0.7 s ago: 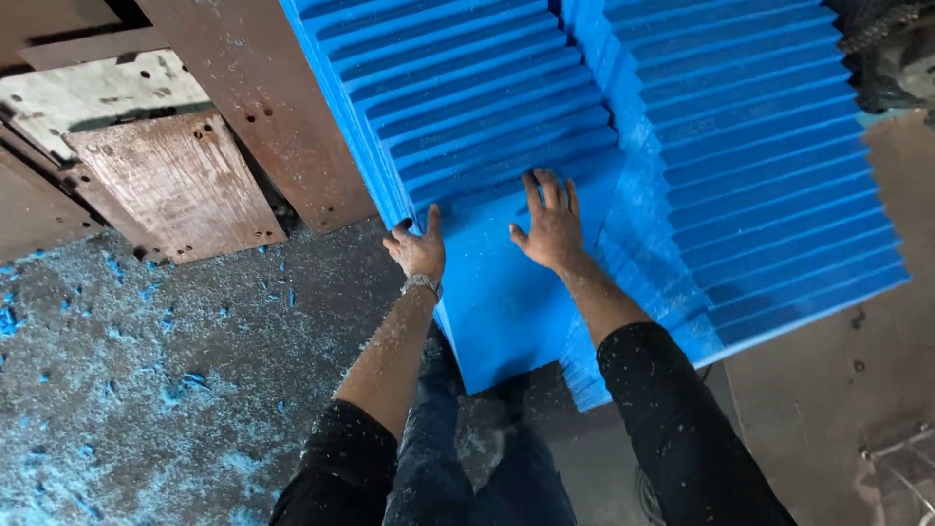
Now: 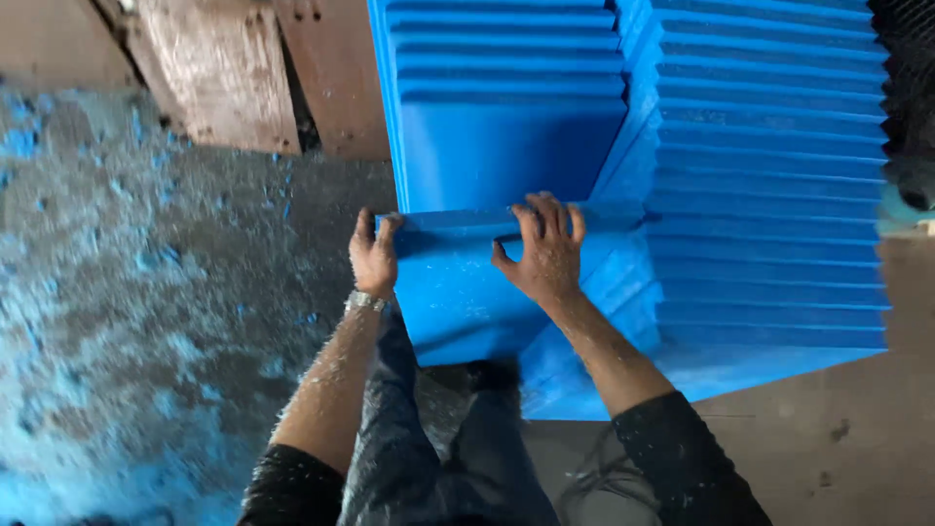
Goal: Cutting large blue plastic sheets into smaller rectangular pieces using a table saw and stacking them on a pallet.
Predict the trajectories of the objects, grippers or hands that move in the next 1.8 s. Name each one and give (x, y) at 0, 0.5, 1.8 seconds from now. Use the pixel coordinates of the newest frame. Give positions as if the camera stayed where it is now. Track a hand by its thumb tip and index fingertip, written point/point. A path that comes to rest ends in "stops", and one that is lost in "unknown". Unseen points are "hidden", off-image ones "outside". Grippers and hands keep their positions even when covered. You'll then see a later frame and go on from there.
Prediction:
blue plastic sheet: (489, 278) (452, 349) (224, 377)
left hand: (402, 218)/(386, 210) (303, 340)/(349, 321) outside
right hand: (498, 241)/(518, 210) (587, 324)/(589, 329) (432, 348)/(418, 348)

